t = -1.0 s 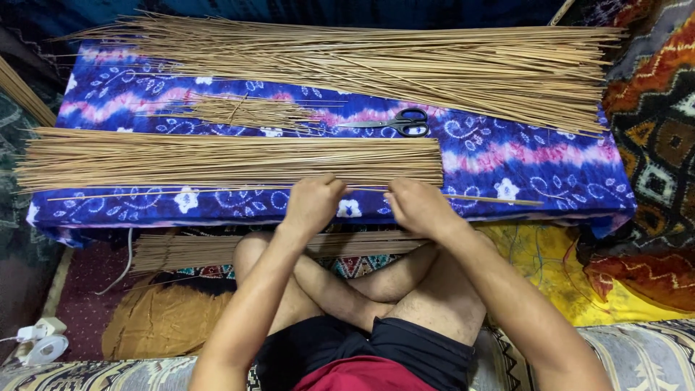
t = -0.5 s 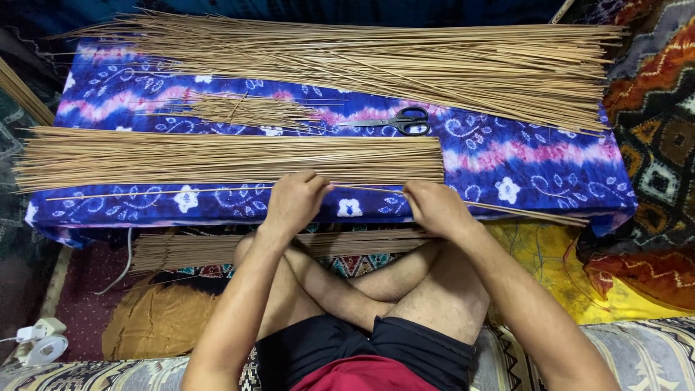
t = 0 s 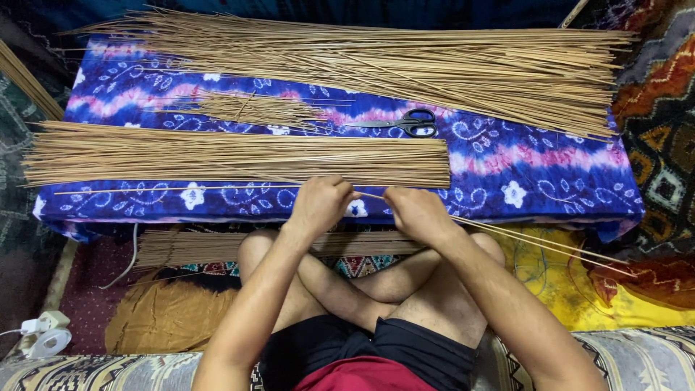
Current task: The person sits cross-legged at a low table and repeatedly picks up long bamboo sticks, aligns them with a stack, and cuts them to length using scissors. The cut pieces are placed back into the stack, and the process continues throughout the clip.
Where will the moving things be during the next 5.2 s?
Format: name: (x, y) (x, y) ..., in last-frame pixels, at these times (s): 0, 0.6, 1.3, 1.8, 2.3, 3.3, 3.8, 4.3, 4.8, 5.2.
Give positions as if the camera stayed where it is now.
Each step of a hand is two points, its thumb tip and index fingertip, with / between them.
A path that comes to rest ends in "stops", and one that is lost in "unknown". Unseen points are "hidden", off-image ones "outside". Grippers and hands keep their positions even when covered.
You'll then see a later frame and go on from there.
long thin bamboo stick: (452, 217) (459, 230) (447, 225) (442, 229) (410, 206) (397, 212) (399, 218) (413, 229) stops
black-handled scissors: (404, 124) (404, 124) (404, 124) (404, 124) (404, 124) (404, 124) (401, 124) (393, 126) (358, 155) (352, 156)
left hand: (355, 195)/(348, 196) (362, 192)/(356, 194) (354, 191)/(350, 194) (348, 188)/(344, 190) (321, 169)/(326, 152) (331, 164)/(337, 155) (335, 167)/(343, 157) (334, 165)/(343, 157) (337, 165)/(346, 159) (340, 166)/(348, 160)
right hand: (390, 203)/(388, 203) (382, 205)/(373, 198) (384, 208)/(383, 206) (392, 210)/(387, 205) (399, 201)/(388, 195) (411, 143)/(409, 140) (421, 128)/(420, 120) (410, 145)/(414, 132) (368, 171)/(385, 157) (369, 166)/(380, 157)

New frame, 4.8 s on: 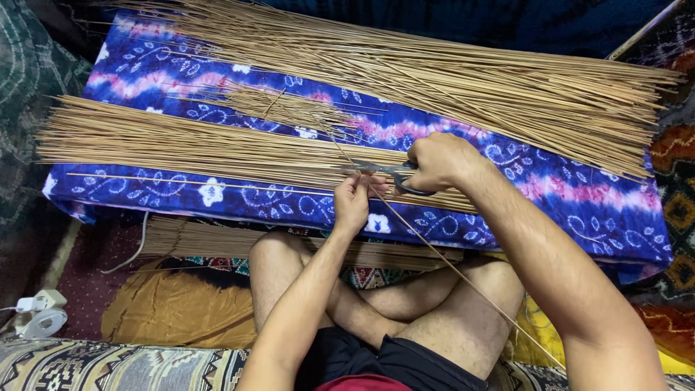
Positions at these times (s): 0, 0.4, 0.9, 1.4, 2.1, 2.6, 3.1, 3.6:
long thin bamboo stick: (439, 253) (439, 253) (445, 258) (461, 275) (452, 266) (453, 235) (509, 249) (500, 243)
black-handled scissors: (393, 172) (388, 172) (388, 173) (410, 149) (434, 138) (443, 142) stops
left hand: (363, 176)/(373, 170) (366, 177)/(376, 172) (365, 177)/(376, 173) (366, 176)/(377, 172) (364, 177)/(376, 173) (342, 154)/(352, 147) (308, 152)/(265, 144) (357, 195)/(361, 199)
right hand: (401, 190)/(420, 177) (404, 185)/(414, 176) (404, 186)/(414, 169) (415, 168)/(428, 152) (457, 139)/(457, 137) (400, 200)/(391, 206) (416, 204)/(411, 211) (409, 209)/(404, 215)

